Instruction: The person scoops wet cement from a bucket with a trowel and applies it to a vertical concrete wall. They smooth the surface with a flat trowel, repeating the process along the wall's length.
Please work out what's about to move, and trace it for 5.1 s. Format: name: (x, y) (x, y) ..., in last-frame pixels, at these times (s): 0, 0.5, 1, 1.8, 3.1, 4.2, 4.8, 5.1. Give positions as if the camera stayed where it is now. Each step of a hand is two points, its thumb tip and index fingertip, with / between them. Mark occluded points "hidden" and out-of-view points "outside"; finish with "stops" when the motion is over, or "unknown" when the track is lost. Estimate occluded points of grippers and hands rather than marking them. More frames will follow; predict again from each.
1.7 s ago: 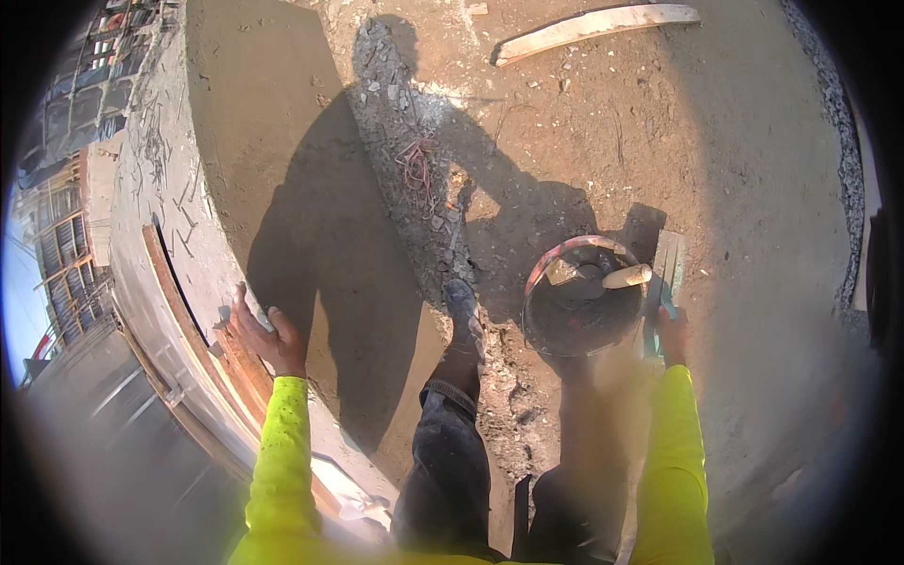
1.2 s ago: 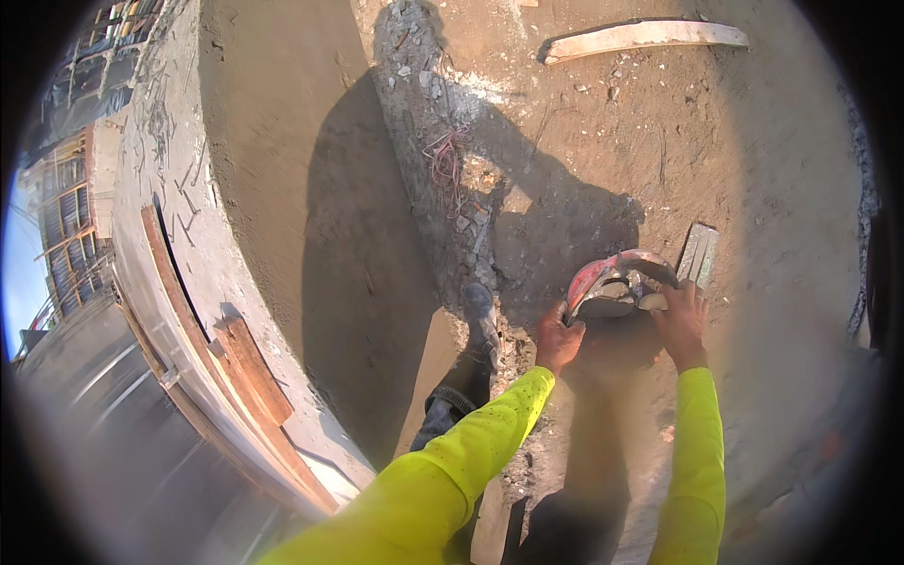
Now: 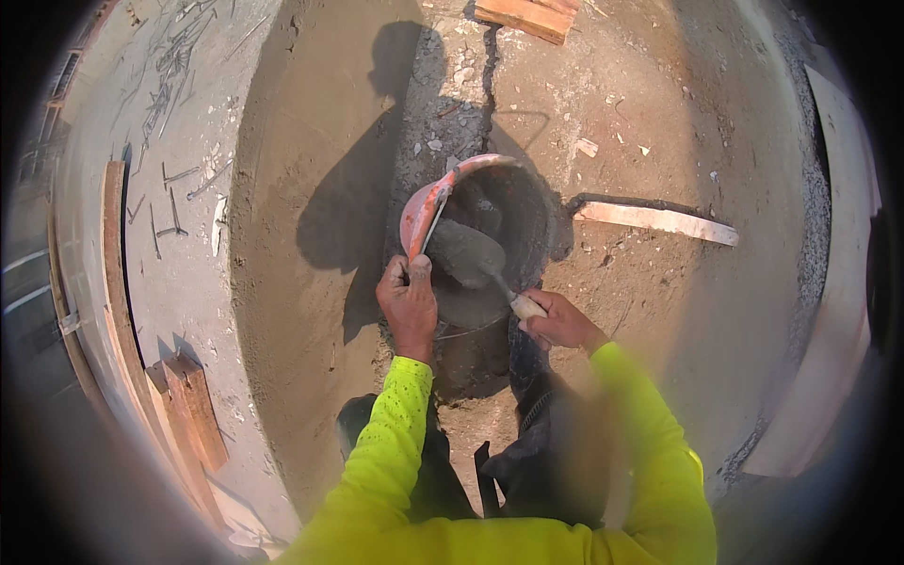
red mortar bucket: (477, 240) (427, 273) (412, 311) (458, 242) (445, 240) (440, 268) (461, 245) (470, 242)
pointed trowel with wooden handle: (492, 274) (530, 189) (403, 198) (485, 263) (491, 230) (670, 24) (497, 247) (481, 283)
left hand: (420, 253)/(413, 284) (391, 309)/(396, 329) (390, 349)/(395, 359) (429, 291)/(434, 315) (423, 268)/(425, 294) (399, 324)/(415, 346) (459, 282)/(458, 308) (445, 289)/(448, 316)
right hand: (522, 326)/(517, 314) (526, 250)/(522, 237) (447, 287)/(436, 248) (544, 330)/(524, 306) (537, 273)/(527, 247) (635, 34)/(681, 41) (541, 286)/(528, 262) (539, 327)/(517, 310)

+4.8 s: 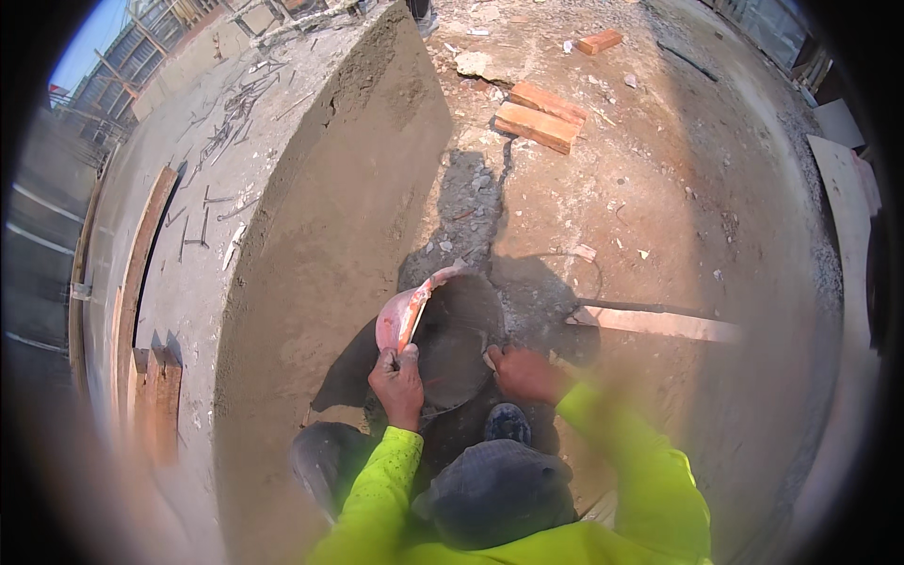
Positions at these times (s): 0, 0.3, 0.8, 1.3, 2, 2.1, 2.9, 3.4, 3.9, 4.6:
red mortar bucket: (441, 336) (449, 334) (417, 348) (417, 353) (429, 329) (401, 354) (442, 323) (442, 301) (420, 314) (453, 309)
pointed trowel with wooden handle: (480, 347) (455, 382) (616, 181) (464, 356) (480, 303) (522, 227) (477, 330) (502, 285) (535, 70) (465, 350)
left hand: (409, 344)/(403, 370) (393, 347)/(391, 374) (345, 370)/(356, 392) (360, 370)/(366, 394) (353, 361)/(367, 364) (330, 381)/(344, 389) (424, 333)/(413, 356) (388, 299)/(393, 318) (364, 300)/(366, 320) (436, 299)/(424, 321)
right hand: (502, 373)/(492, 348) (484, 406)/(468, 389) (529, 202)/(575, 187) (487, 401)/(480, 371) (520, 364)/(486, 332) (515, 304)/(515, 253) (495, 366)/(489, 337) (539, 322)/(512, 304) (503, 109)/(524, 85) (489, 373)/(477, 354)

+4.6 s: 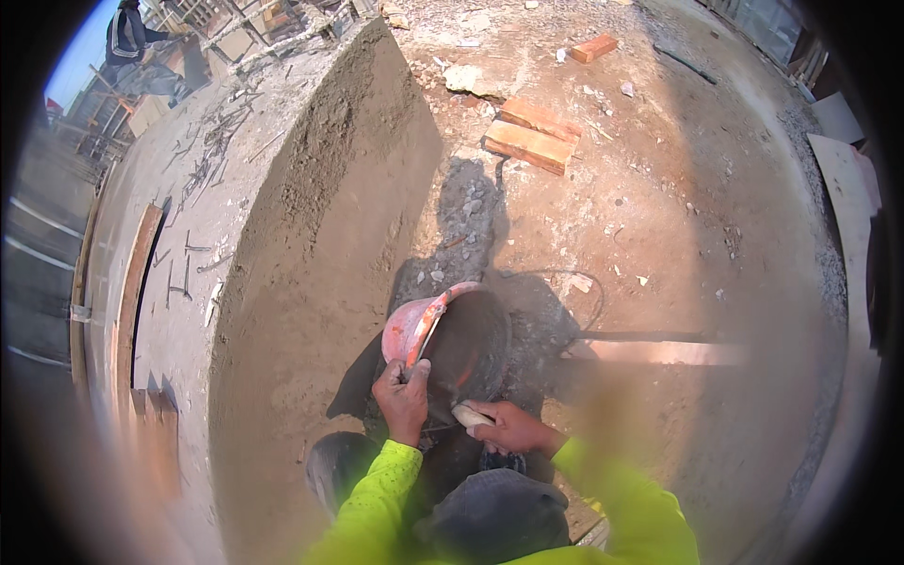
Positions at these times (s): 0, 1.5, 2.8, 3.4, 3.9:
red mortar bucket: (446, 346) (538, 341) (642, 418) stops
pointed trowel with wooden handle: (455, 400) (562, 378) hidden hidden hidden
flat trowel with teal handle: hidden (618, 526) (272, 285) (289, 156) (324, 140)
left hand: (420, 361)/(407, 384) (482, 355)/(485, 354) (183, 240)/(182, 221) (253, 127)/(254, 111) (259, 116)/(262, 92)
right hand: (476, 431)/(465, 409) (670, 409)/(659, 399) (276, 313)/(287, 287) (294, 158)/(309, 148) (317, 127)/(333, 123)

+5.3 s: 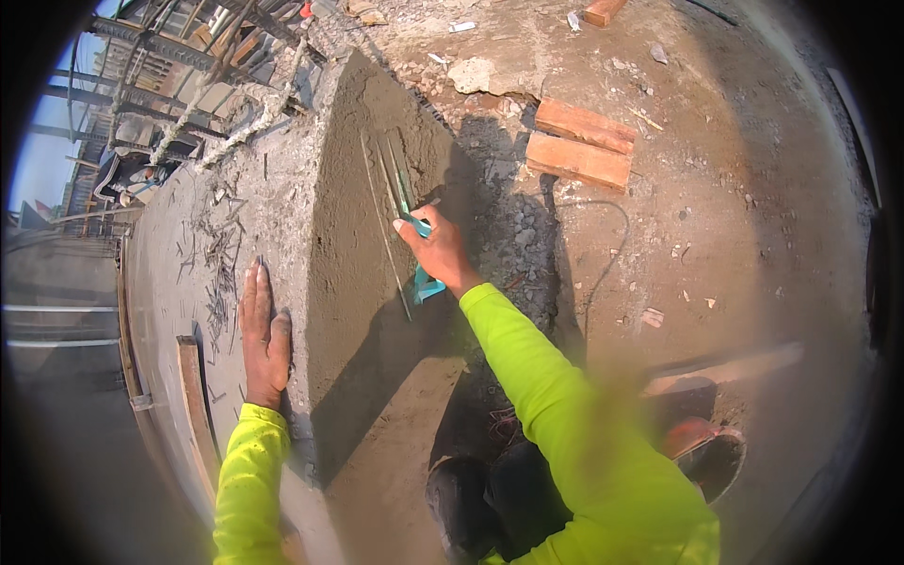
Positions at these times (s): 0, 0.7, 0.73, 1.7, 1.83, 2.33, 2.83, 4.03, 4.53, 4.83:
flat trowel with teal handle: (400, 226) (413, 243) (396, 231) (381, 153) (374, 152) (362, 154) (457, 259) (442, 319) (459, 401) (447, 288)
left hand: (283, 321)/(263, 271) (285, 322)/(267, 271) (283, 323)/(266, 271) (281, 324)/(261, 275) (281, 325)/(261, 274) (279, 313)/(261, 266) (298, 307)/(284, 262) (325, 316)/(307, 279) (321, 319)/(300, 284) (311, 320)/(289, 282)
right hand: (397, 224)/(411, 222) (418, 243)/(429, 237) (405, 231)/(417, 223) (368, 156)/(388, 146) (368, 146)/(389, 141) (356, 162)/(375, 152) (452, 246)/(459, 255) (447, 337)/(455, 333) (458, 393)/(463, 394) (450, 307)/(457, 305)

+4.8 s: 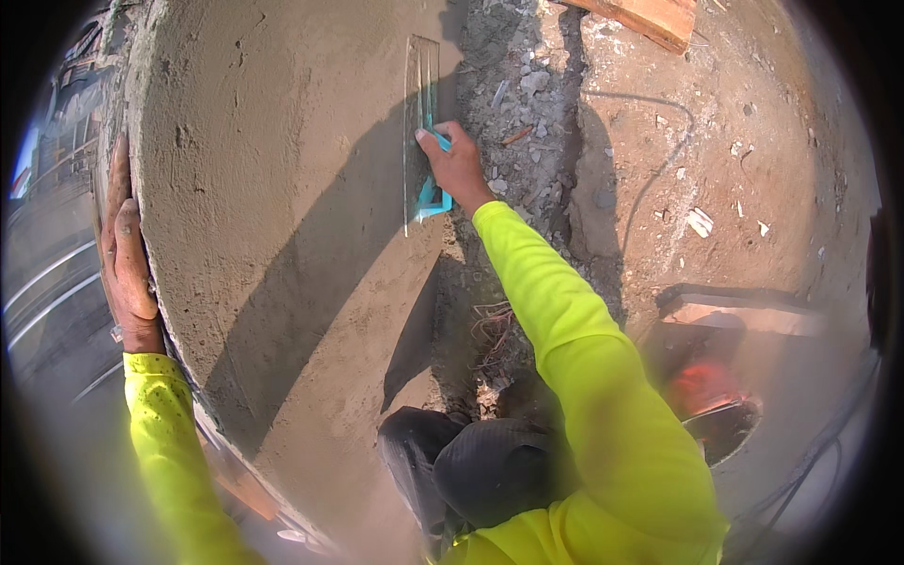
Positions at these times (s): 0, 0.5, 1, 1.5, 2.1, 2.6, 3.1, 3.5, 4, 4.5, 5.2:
flat trowel with teal handle: (425, 137) (254, 61) (261, 462) hidden hidden hidden hidden hidden hidden hidden hidden
left hand: (130, 200)/(125, 142) (89, 250)/(69, 183) (87, 283)/(70, 227) outside unknown
right hand: (423, 160)/(435, 158) (256, 74)/(290, 52) (283, 467)/(269, 440) unknown

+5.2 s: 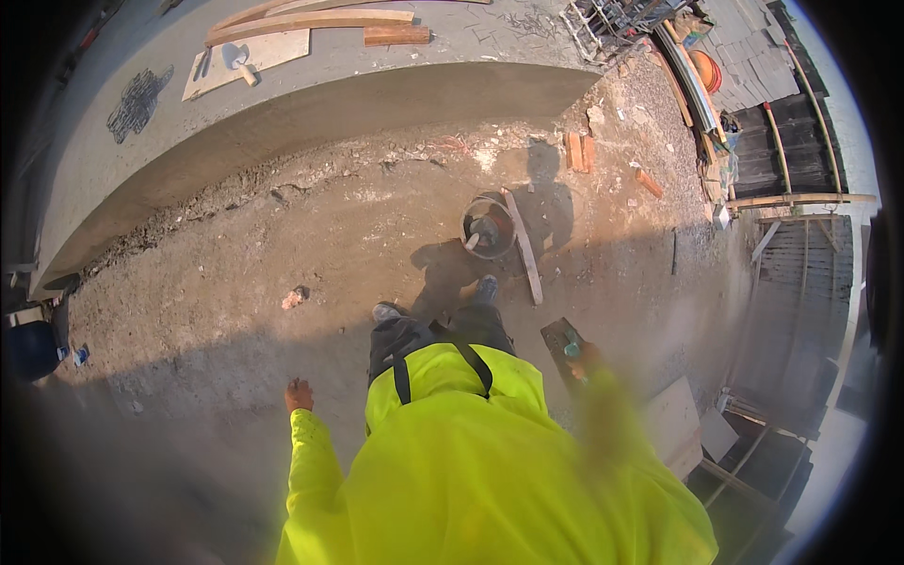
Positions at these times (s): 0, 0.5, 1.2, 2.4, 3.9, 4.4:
red mortar bucket: (489, 227) (489, 227) (490, 228) (431, 444) (474, 478) (438, 494)
pointed trowel with wooden handle: (476, 237) (476, 237) (476, 237) (417, 414) (457, 451) (424, 468)
flat trowel with teal handle: (568, 353) (574, 322) (582, 331) (636, 376) (621, 402) (476, 390)
left hand: (301, 379)/(299, 376) (446, 242)/(435, 238) (501, 212)/(489, 206) (449, 435)/(445, 435) (497, 518)/(500, 513) (435, 527)/(441, 522)
right hand: (566, 360)/(572, 357) (579, 336)/(582, 330) (584, 338)/(586, 337) (640, 380)/(642, 377) (619, 404)/(620, 393) (486, 391)/(489, 372)

